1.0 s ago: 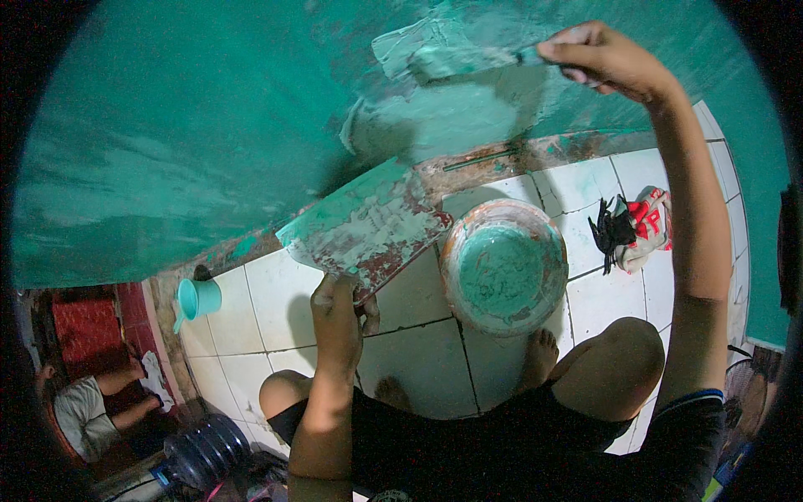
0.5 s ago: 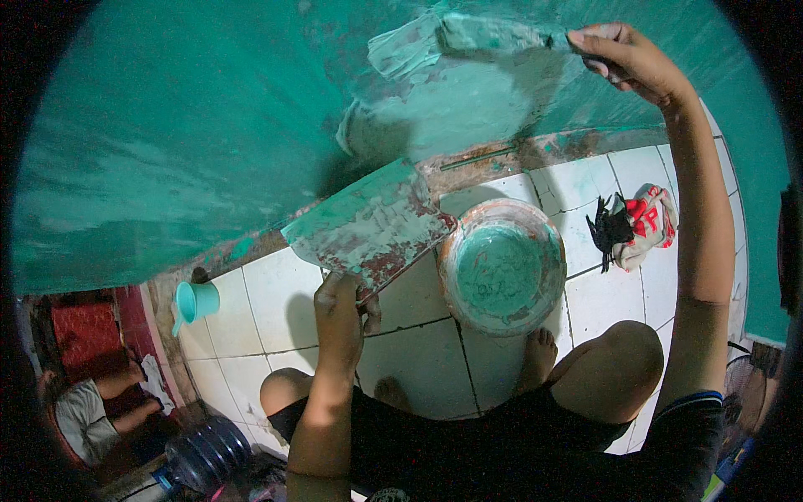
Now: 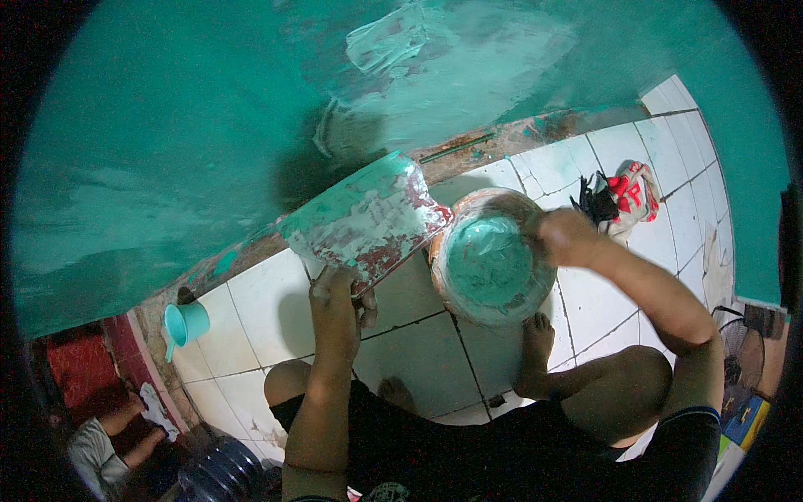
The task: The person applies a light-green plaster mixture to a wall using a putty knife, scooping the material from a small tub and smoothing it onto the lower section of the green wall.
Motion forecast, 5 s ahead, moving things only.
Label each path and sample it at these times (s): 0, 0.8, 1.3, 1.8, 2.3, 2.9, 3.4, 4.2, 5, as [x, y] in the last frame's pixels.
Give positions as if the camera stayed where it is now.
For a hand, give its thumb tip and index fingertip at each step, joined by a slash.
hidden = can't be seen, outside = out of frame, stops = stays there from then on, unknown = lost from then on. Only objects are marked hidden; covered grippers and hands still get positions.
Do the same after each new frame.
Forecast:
narrow putty knife with dark handle: [527, 228] hidden hidden [517, 279] stops
wide dark-red plaster scraper: [369, 223] [344, 210] [345, 140] [464, 56] [569, 61] [351, 150] [464, 55] [548, 94] [381, 136]
left hand: [350, 268]/[361, 277] [338, 250]/[362, 257] [315, 261]/[336, 252] [343, 258]/[362, 249] [354, 251]/[372, 244] [334, 250]/[352, 243] [354, 244]/[370, 237] [372, 233]/[387, 231] [409, 226]/[420, 233]
right hand: [541, 247]/[538, 236] [409, 231]/[385, 196] [402, 170]/[384, 137] [494, 105]/[500, 87] [571, 104]/[571, 93] [415, 176]/[394, 148] [495, 89]/[500, 78] [576, 139]/[571, 111] [461, 129]/[439, 110]

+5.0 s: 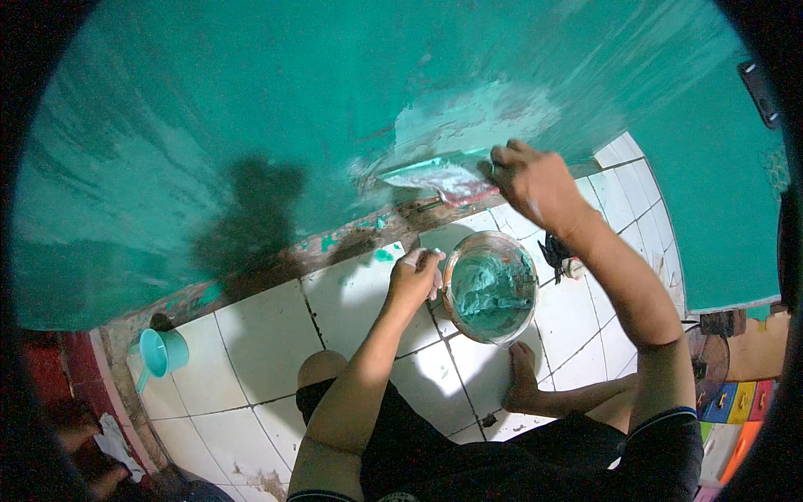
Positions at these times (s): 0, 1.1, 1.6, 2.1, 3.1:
wide dark-red plaster scraper: [445, 179] [380, 213] [423, 163] [549, 117] [535, 89]
left hand: [439, 255]/[445, 262] [474, 307]/[453, 311] [470, 303]/[450, 311] [464, 301]/[450, 312] [423, 295]/[410, 310]
right hand: [505, 182]/[491, 167] [418, 226]/[415, 220] [468, 186]/[462, 166] [562, 150]/[566, 139] [550, 118]/[548, 116]

